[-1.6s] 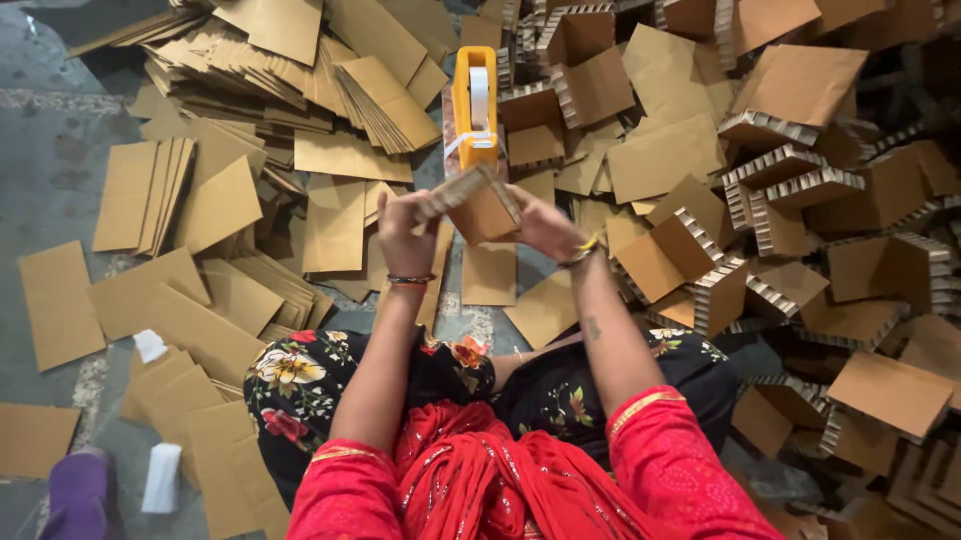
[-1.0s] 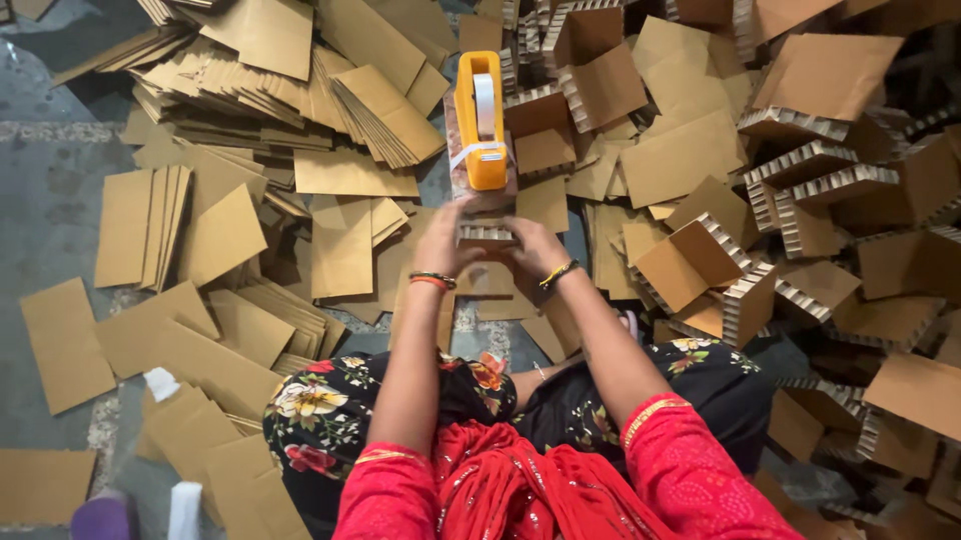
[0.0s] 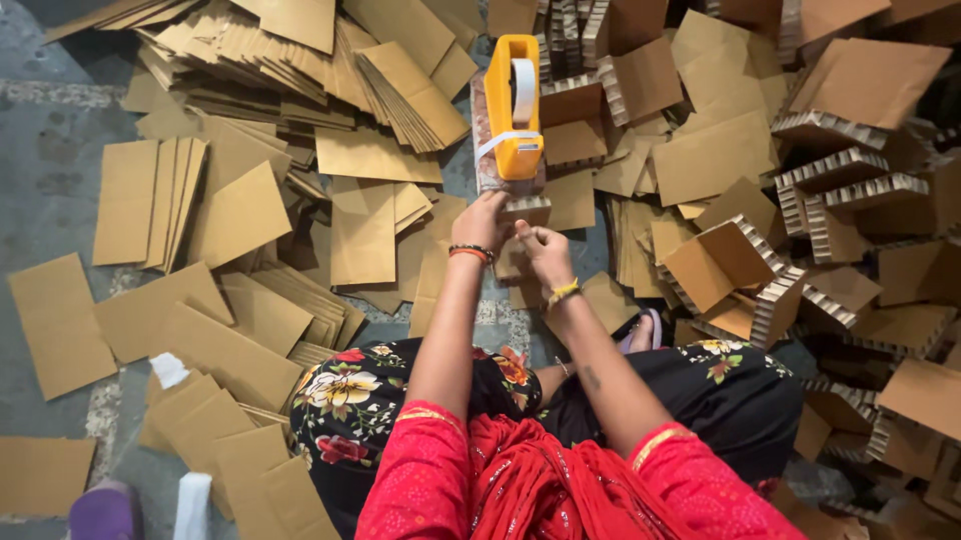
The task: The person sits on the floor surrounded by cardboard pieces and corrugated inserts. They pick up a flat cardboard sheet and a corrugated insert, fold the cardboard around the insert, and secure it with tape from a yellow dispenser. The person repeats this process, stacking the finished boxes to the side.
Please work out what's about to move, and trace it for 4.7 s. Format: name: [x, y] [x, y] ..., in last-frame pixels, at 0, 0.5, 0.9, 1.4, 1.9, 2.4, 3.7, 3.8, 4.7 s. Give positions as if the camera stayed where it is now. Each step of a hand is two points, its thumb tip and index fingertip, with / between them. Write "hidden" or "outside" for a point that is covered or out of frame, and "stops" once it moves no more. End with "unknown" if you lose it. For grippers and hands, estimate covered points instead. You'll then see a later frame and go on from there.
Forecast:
honeycomb insert wrapped in folded cardboard: [521, 231] [523, 232] [520, 242] [538, 251] [535, 259] [531, 261] [532, 260] stops
strip of clear tape: [524, 225] [518, 247] [526, 219] [540, 175] [528, 206] [532, 223] hidden hidden hidden
left hand: [511, 226]/[509, 200] [511, 221]/[515, 199] [508, 224]/[515, 210] [519, 235]/[527, 219] [520, 246]/[524, 210] [536, 251]/[521, 196] [535, 259]/[540, 203] [537, 260]/[540, 204] [520, 246]/[526, 222]
right hand: [524, 224]/[521, 243] [528, 245]/[534, 239] [539, 221]/[536, 221] [536, 157]/[534, 158] [531, 198]/[526, 200] [538, 234]/[538, 233] [541, 263]/[552, 227] [542, 242]/[547, 222] [602, 207]/[613, 204]

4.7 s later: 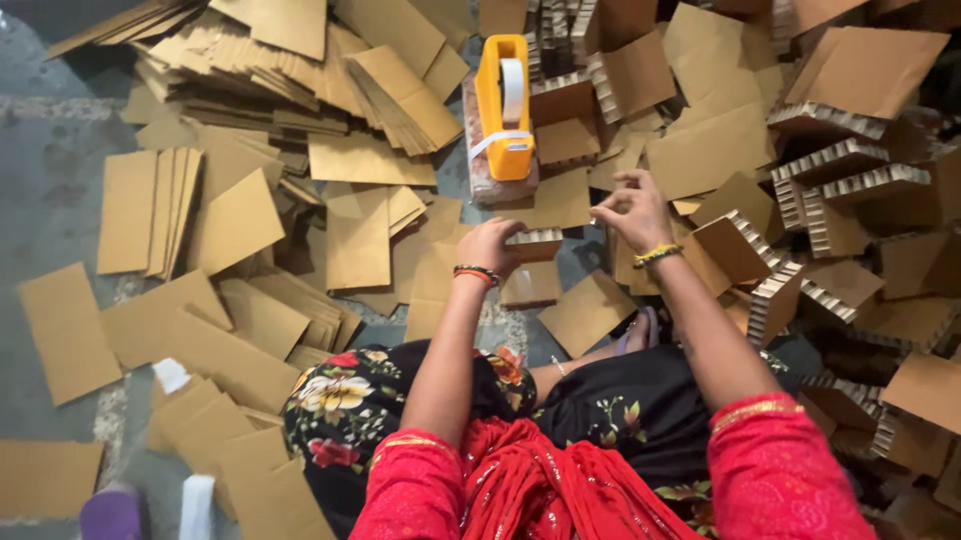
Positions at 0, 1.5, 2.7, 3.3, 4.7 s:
honeycomb insert wrapped in folded cardboard: [530, 261] [530, 265] [535, 258] [523, 249] [559, 229]
left hand: [517, 254]/[522, 231] [516, 258]/[521, 232] [517, 246]/[522, 227] [513, 234]/[521, 214] [547, 232]/[562, 216]
right hand: [596, 213]/[608, 210] [618, 189]/[636, 199] [586, 185]/[578, 179] [541, 223]/[538, 223] [577, 197]/[572, 185]

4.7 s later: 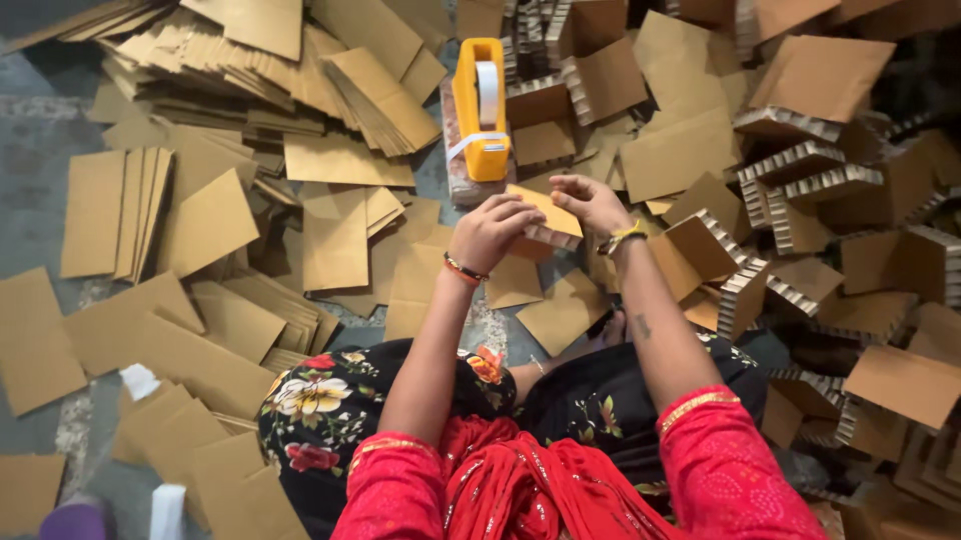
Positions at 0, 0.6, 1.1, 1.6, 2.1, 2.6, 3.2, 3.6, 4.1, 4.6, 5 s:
honeycomb insert wrapped in folded cardboard: [536, 225] [500, 228] [501, 221] [516, 214] [516, 211] [524, 209] [656, 277] [555, 251] hidden hidden hidden
stack of flat cardboard sheets: [372, 100] [372, 100] [372, 100] [372, 100] [372, 100] [372, 100] [372, 100] [372, 100] [368, 81] [352, 92] [327, 97]
left hand: [523, 228]/[537, 212] [484, 233]/[483, 188] [476, 224]/[478, 197] [493, 216]/[493, 186] [488, 215]/[493, 188] [497, 218]/[501, 187] [644, 314]/[674, 306] [438, 280]/[423, 250] [387, 178]/[378, 169] [224, 26]/[135, 16] [282, 83]/[194, 56]
right hand: [555, 193]/[550, 181] [514, 235]/[518, 214] [499, 127]/[513, 128] [514, 220]/[541, 181] [506, 160]/[509, 166] [516, 183]/[523, 181] [682, 252]/[659, 241] [552, 213]/[538, 207] [385, 79]/[404, 67] [375, 76]/[399, 88] [341, 74]/[360, 97]

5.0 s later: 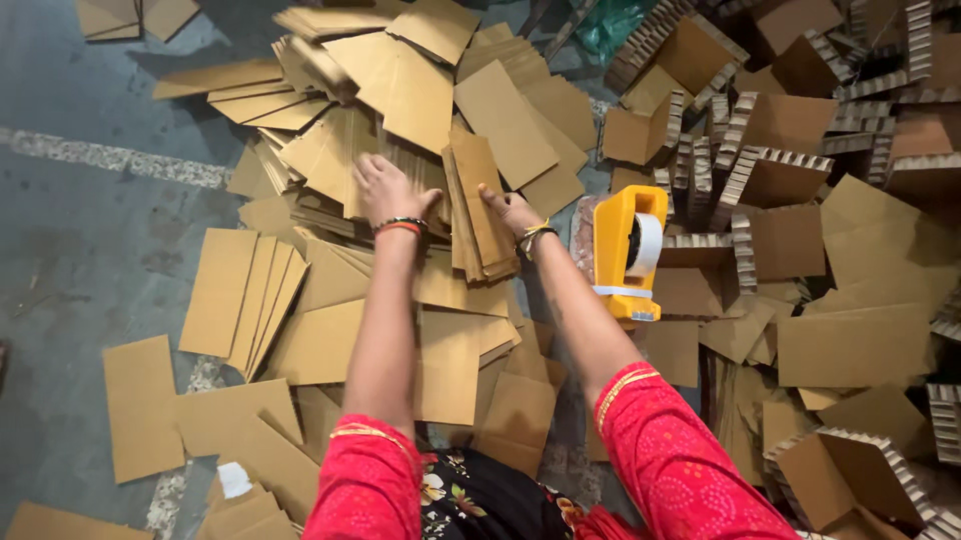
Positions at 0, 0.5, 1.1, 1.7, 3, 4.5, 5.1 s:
stack of flat cardboard sheets: [466, 207] [466, 251] [641, 418] [622, 425] [628, 410] [623, 416] [617, 396]
left hand: [434, 192]/[370, 160] [458, 283]/[392, 248] [620, 426]/[588, 369] [617, 430]/[588, 382] [607, 475]/[593, 355] [609, 468]/[599, 353] [594, 457]/[578, 352]
right hand: [483, 190]/[490, 207] [524, 240]/[499, 233] [716, 413]/[655, 406] [662, 413]/[646, 391] [652, 465]/[646, 390] [645, 474]/[674, 375] [625, 466]/[620, 407]

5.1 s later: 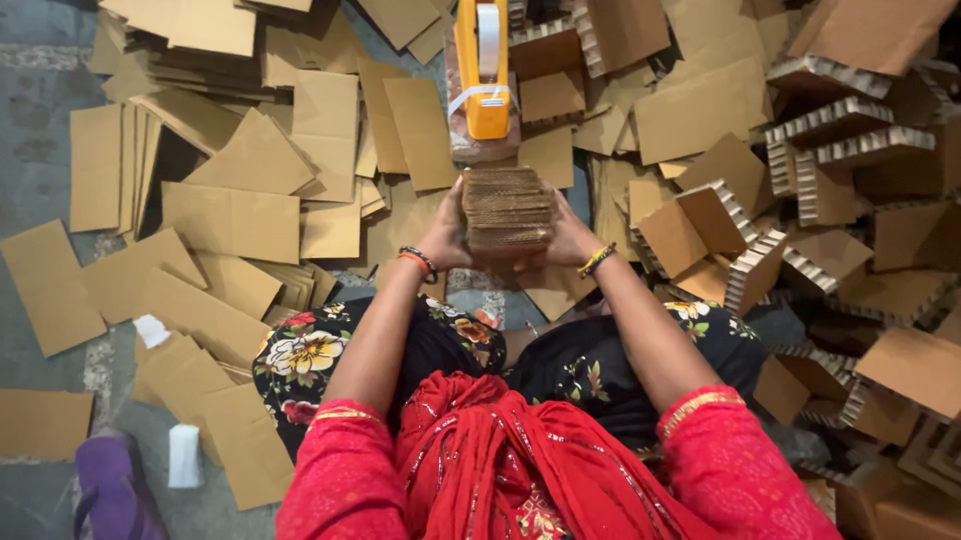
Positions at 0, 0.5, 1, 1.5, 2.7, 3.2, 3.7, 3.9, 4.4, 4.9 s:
stack of flat cardboard sheets: [506, 214] [510, 212] [512, 205] [514, 211] [481, 249] [515, 232] [515, 222] [515, 225] [529, 187] [526, 203]
left hand: [490, 273]/[459, 179] [505, 256]/[460, 177] [416, 187]/[416, 159] [506, 187]/[500, 142] [493, 244]/[469, 171] [476, 257]/[479, 195] [494, 269]/[477, 192] [483, 245]/[483, 177] [504, 236]/[473, 167] [504, 262]/[474, 157]
right hand: [519, 274]/[506, 222] [518, 252]/[522, 196] [520, 251]/[519, 207] [521, 244]/[520, 200] [520, 271]/[500, 204] [558, 276]/[544, 185] [559, 261]/[540, 187] [552, 264]/[535, 183] [558, 227]/[597, 129] [534, 261]/[543, 195]

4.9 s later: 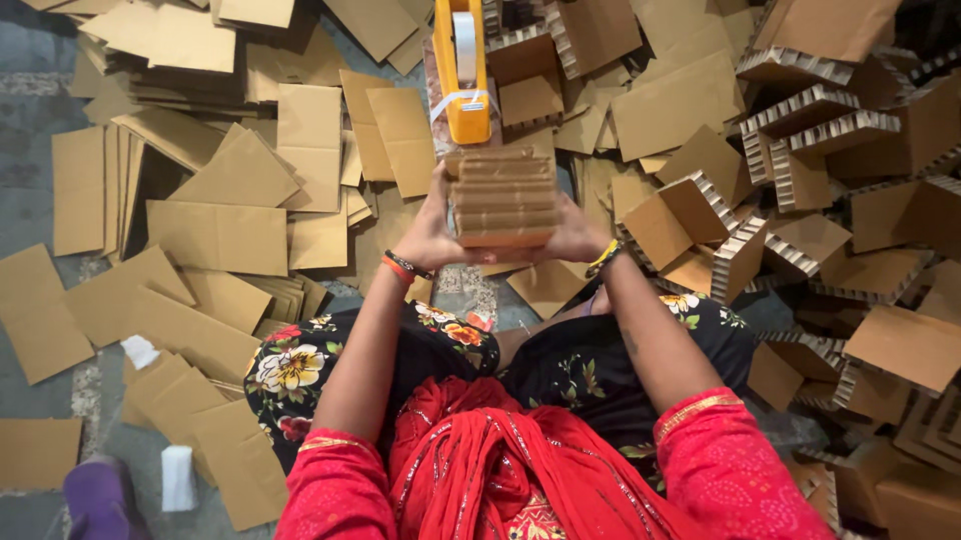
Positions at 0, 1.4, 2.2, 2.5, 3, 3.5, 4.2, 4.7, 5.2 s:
stack of flat cardboard sheets: [503, 199] [488, 212] [478, 222] stops
L-shaped honeycomb cardboard insert: [676, 219] [676, 219] [676, 219] [676, 219] [667, 216] [530, 220] [475, 261] [473, 259] [481, 254]
left hand: [488, 260]/[447, 157] [488, 216]/[465, 203] [462, 195]/[417, 173] [477, 266]/[478, 263] [473, 375]/[474, 364] [455, 179]/[442, 147] [466, 199]/[451, 164] [468, 199]/[454, 165] [491, 238]/[481, 225]
right hand: [519, 256]/[522, 189] [507, 212]/[539, 178] [564, 215]/[565, 215] [599, 247]/[590, 236] [663, 195]/[653, 190] [570, 196]/[563, 168] [506, 246]/[484, 223] [501, 244]/[485, 220] [513, 242]/[487, 191]

